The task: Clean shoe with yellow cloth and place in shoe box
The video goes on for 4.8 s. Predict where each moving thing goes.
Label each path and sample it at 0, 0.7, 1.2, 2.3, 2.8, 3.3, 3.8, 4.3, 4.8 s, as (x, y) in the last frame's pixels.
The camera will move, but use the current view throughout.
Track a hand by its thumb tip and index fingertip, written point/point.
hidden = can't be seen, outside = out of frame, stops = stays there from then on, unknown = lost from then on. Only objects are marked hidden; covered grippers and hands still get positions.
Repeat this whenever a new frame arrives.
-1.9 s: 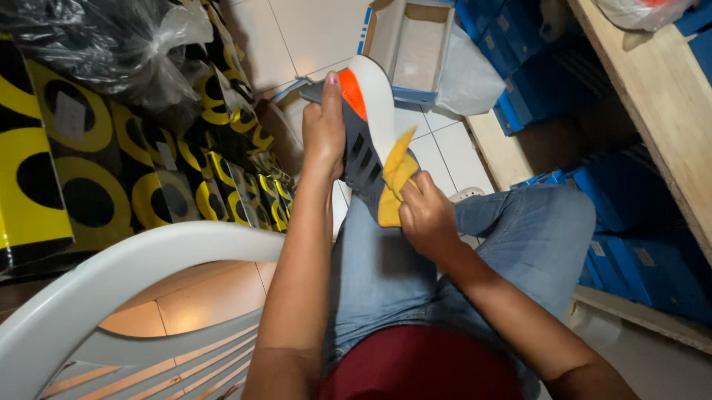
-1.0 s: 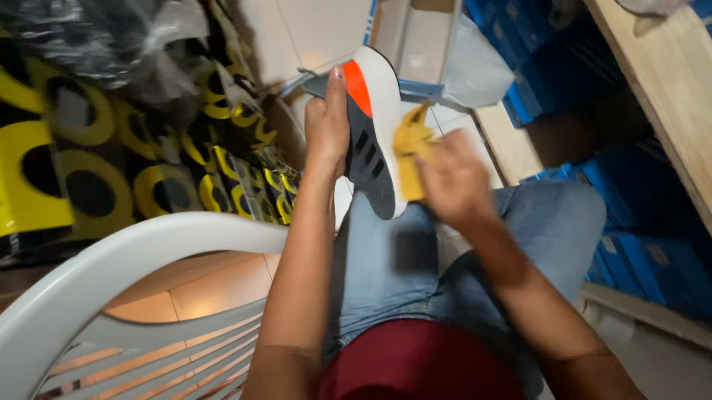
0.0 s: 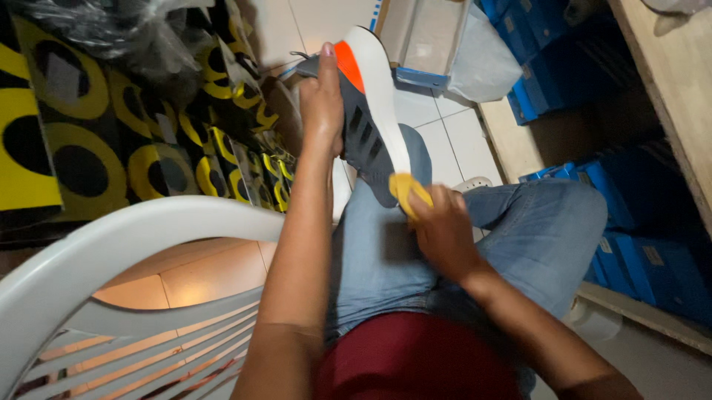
grey sneaker with white sole and orange heel: (365, 111) (367, 110) (369, 110) (388, 188) (395, 202) (403, 206) (400, 168) (368, 170) (375, 176)
yellow cloth: (409, 194) (410, 172) (457, 189) (409, 185) (409, 176) (432, 181) (460, 97) (453, 111) (434, 182)
left hand: (328, 53)/(330, 96) (331, 50)/(330, 93) (320, 49)/(345, 68) (355, 129)/(382, 136) (365, 135)/(392, 144) (369, 149)/(387, 159) (347, 135)/(360, 119) (290, 165)/(314, 147) (298, 178)/(324, 163)
right hand: (417, 227)/(410, 205) (431, 205)/(412, 176) (451, 203)/(455, 197) (404, 210)/(406, 191) (404, 199)/(411, 182) (423, 202)/(429, 195) (484, 92)/(454, 84) (457, 125)/(448, 121) (432, 186)/(435, 181)

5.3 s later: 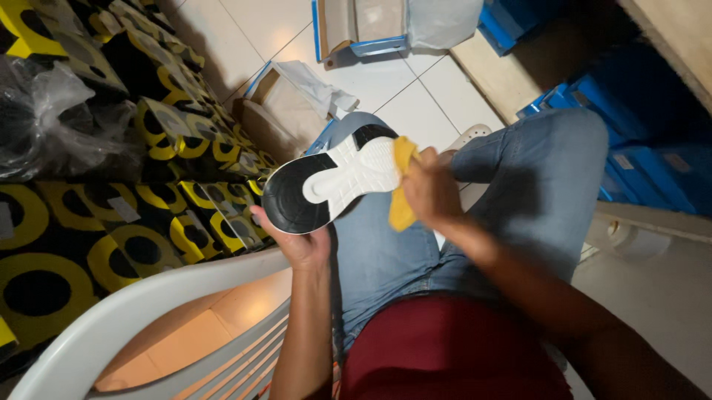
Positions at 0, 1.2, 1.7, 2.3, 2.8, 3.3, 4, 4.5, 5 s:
grey sneaker with white sole and orange heel: (333, 179) (324, 178) (328, 164) (314, 169) (330, 149) (316, 156) (326, 134) (328, 135) (318, 140)
yellow cloth: (404, 181) (380, 158) (413, 178) (431, 179) (365, 132) (419, 188) (373, 124) (421, 174) (393, 141)
left hand: (255, 212)/(282, 183) (254, 205)/(276, 178) (258, 207)/(277, 173) (303, 174)/(286, 180) (340, 166)/(328, 163) (312, 155)/(299, 156) (348, 164)/(306, 144) (336, 163)/(302, 145) (311, 147)/(300, 143)
right hand: (406, 184)/(410, 180) (385, 167)/(387, 168) (403, 151)/(403, 150) (431, 184)/(433, 184) (350, 149)/(370, 127) (406, 191)/(419, 182) (366, 118)/(379, 136) (407, 189)/(412, 188) (381, 138)/(387, 141)

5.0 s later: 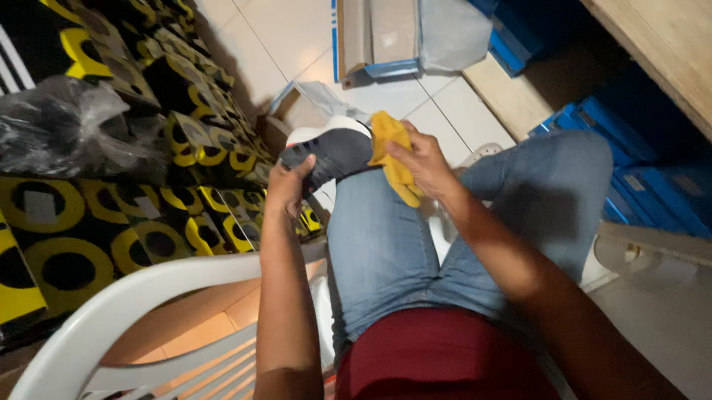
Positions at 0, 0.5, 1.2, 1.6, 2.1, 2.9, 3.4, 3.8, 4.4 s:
grey sneaker with white sole and orange heel: (327, 151) (330, 152) (351, 135) (384, 118) (379, 126) (366, 161) (372, 166) (364, 164) (371, 158)
yellow cloth: (393, 153) (387, 147) (413, 158) (446, 159) (445, 150) (427, 151) (436, 157) (429, 156) (434, 162)
left hand: (320, 157)/(311, 153) (318, 161)/(309, 159) (301, 139)/(302, 144) (358, 146)/(352, 143) (354, 156)/(347, 148) (351, 188)/(352, 182) (370, 198)/(357, 197) (352, 182)/(350, 186) (362, 189)/(354, 176)
right hand: (381, 150)/(387, 153) (368, 152)/(378, 140) (386, 151)/(399, 118) (455, 111)/(450, 100) (441, 128)/(447, 102) (406, 161)/(416, 131) (417, 157)/(423, 129) (411, 160)/(416, 131) (418, 149)/(422, 127)

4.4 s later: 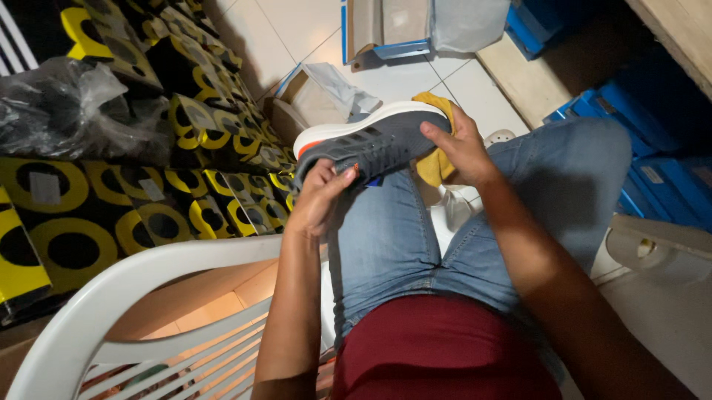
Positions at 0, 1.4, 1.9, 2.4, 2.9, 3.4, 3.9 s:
grey sneaker with white sole and orange heel: (370, 144) (369, 144) (375, 147) (369, 145) (367, 150) (364, 151) (361, 158)
yellow cloth: (436, 149) (445, 169) (445, 161) (439, 165) (438, 174) (435, 161) (433, 156)
left hand: (360, 176)/(353, 163) (397, 143)/(364, 168) (378, 140)/(388, 158) (351, 112)/(390, 143) (368, 121)/(391, 144) (357, 106)/(374, 129) (409, 151)/(382, 169)
right hand: (420, 135)/(425, 112) (445, 99)/(437, 124) (429, 82)/(423, 114) (422, 136)/(421, 130) (422, 145)/(419, 138) (441, 128)/(425, 134) (417, 132)/(422, 130)

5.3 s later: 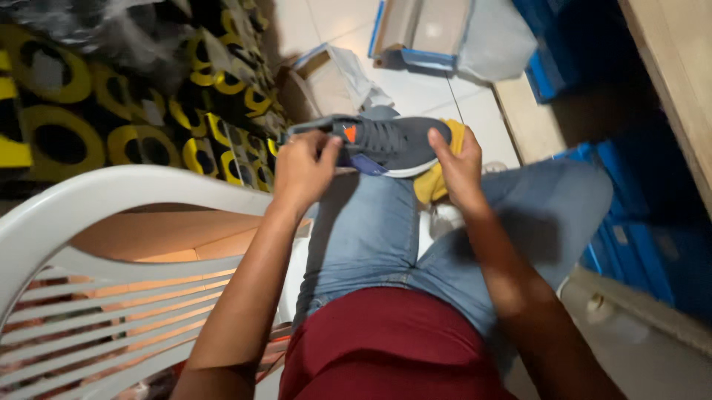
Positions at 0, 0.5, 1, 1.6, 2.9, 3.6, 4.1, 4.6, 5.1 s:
grey sneaker with white sole and orange heel: (376, 144) (370, 146) (386, 119) (428, 105) (423, 64) (412, 80) (446, 129) (354, 129) (352, 121)
yellow cloth: (438, 169) (440, 158) (474, 110) (462, 173) (475, 163) (496, 136) (519, 137) (407, 94) (390, 69)
left hand: (339, 147)/(332, 152) (362, 190)/(359, 167) (386, 167)/(385, 162) (430, 154)/(436, 144) (442, 120)/(442, 104) (459, 140)/(455, 126) (427, 114)/(440, 115) (322, 131)/(367, 107) (383, 147)/(380, 120)
right hand: (435, 139)/(445, 134) (430, 133)/(443, 125) (489, 109)/(494, 86) (461, 207)/(463, 200) (468, 183)/(473, 190) (490, 152)/(489, 145) (507, 161)/(532, 125) (388, 123)/(412, 103) (385, 106)/(387, 103)

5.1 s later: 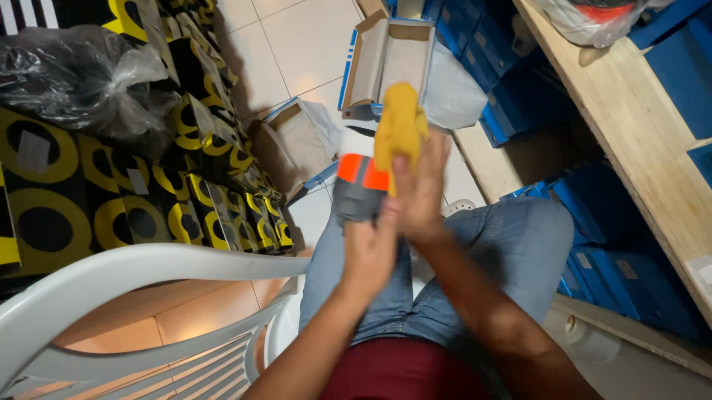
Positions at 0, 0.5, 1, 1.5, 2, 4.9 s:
grey sneaker with white sole and orange heel: (365, 176) (300, 167) (312, 170) (524, 141) (651, 154) (658, 147)
yellow cloth: (400, 129) (350, 173) (402, 198) (625, 270) (627, 295) hidden
open blue cardboard shoe box: (390, 67) (390, 67) (390, 67) (390, 67) (390, 67) (368, 66)
left hand: (400, 199)/(389, 172) (292, 175)/(317, 190) (333, 185)/(303, 186) (519, 114)/(511, 117) outside (366, 105)/(370, 108)
right hand: (400, 162)/(397, 158) (342, 208)/(340, 197) (409, 216)/(404, 212) (639, 279)/(644, 275) (642, 303)/(641, 302) (428, 230)/(444, 199)

